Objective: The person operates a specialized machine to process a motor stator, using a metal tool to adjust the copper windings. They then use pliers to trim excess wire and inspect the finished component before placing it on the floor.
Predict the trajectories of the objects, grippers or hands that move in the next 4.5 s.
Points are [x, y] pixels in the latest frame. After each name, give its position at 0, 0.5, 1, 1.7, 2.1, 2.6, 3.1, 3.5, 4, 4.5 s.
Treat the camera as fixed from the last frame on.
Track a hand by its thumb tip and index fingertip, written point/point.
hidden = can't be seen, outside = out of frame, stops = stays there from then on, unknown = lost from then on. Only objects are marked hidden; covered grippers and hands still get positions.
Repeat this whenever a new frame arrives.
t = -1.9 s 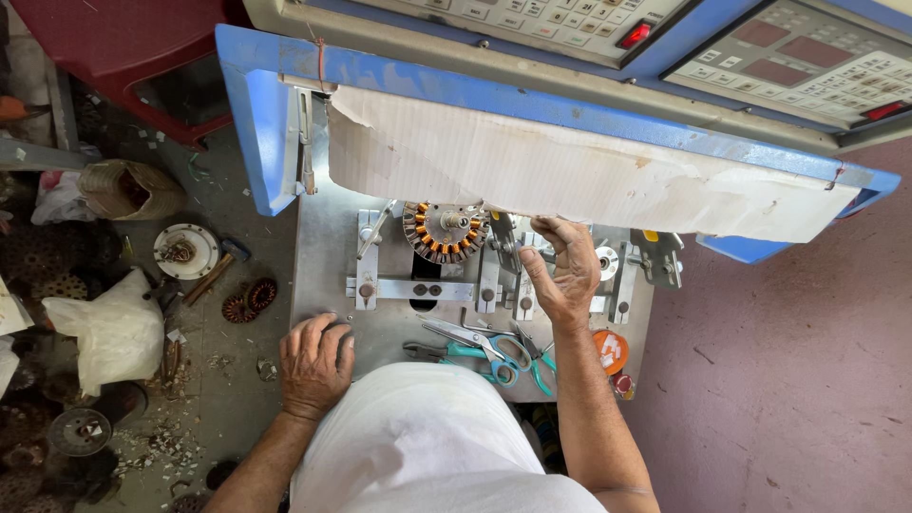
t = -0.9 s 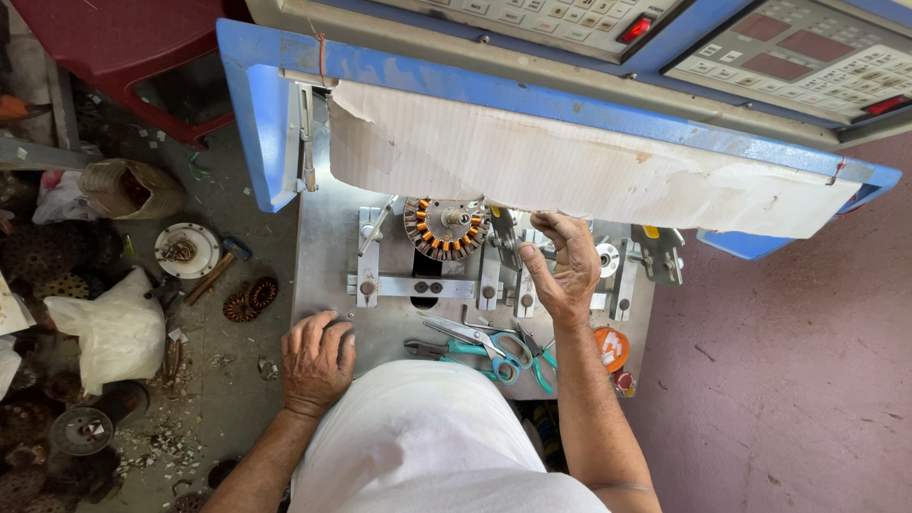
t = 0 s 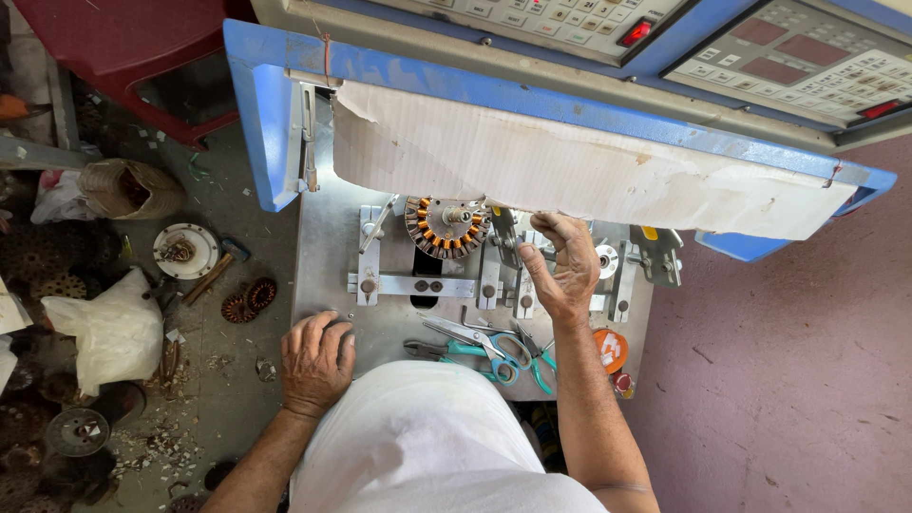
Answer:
right hand: [521, 246]/[541, 217] [521, 245]/[541, 216] [519, 245]/[537, 217] [514, 246]/[532, 218] [511, 244]/[525, 219] stops

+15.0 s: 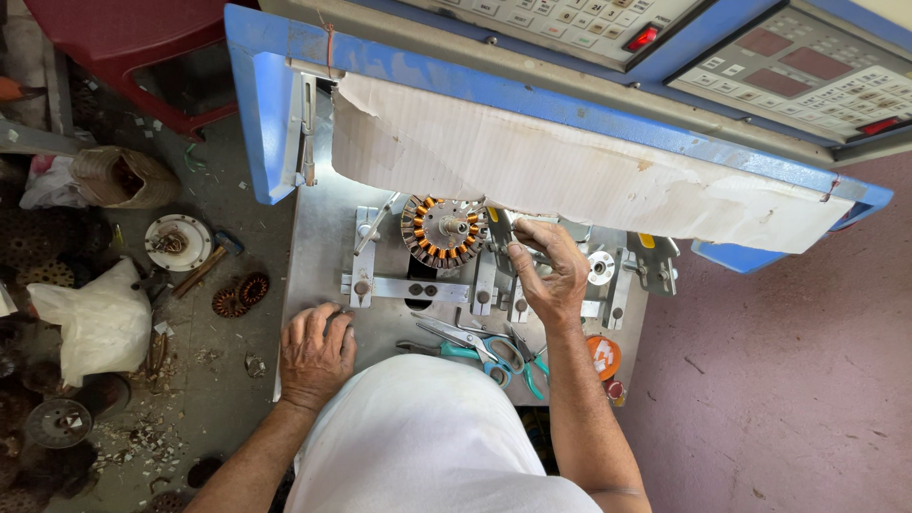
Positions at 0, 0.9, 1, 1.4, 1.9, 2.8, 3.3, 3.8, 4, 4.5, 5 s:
left hand: [350, 334]/[347, 317] [408, 264]/[397, 229] [409, 249]/[405, 213] [398, 206]/[423, 200] [399, 207]/[417, 198] [384, 310]/[380, 294] [334, 387]/[323, 368] [337, 392]/[326, 360] [337, 332]/[323, 321] [339, 258]/[331, 252] [338, 258]/[334, 247]
right hand: [511, 244]/[520, 223] [460, 182]/[468, 178] [460, 177]/[468, 173] [463, 177]/[473, 174] [462, 187]/[468, 178] [488, 215]/[506, 236] [511, 250]/[513, 234] [514, 241]/[524, 219] [509, 241]/[516, 221] [509, 236]/[514, 225] [512, 229]/[518, 215]

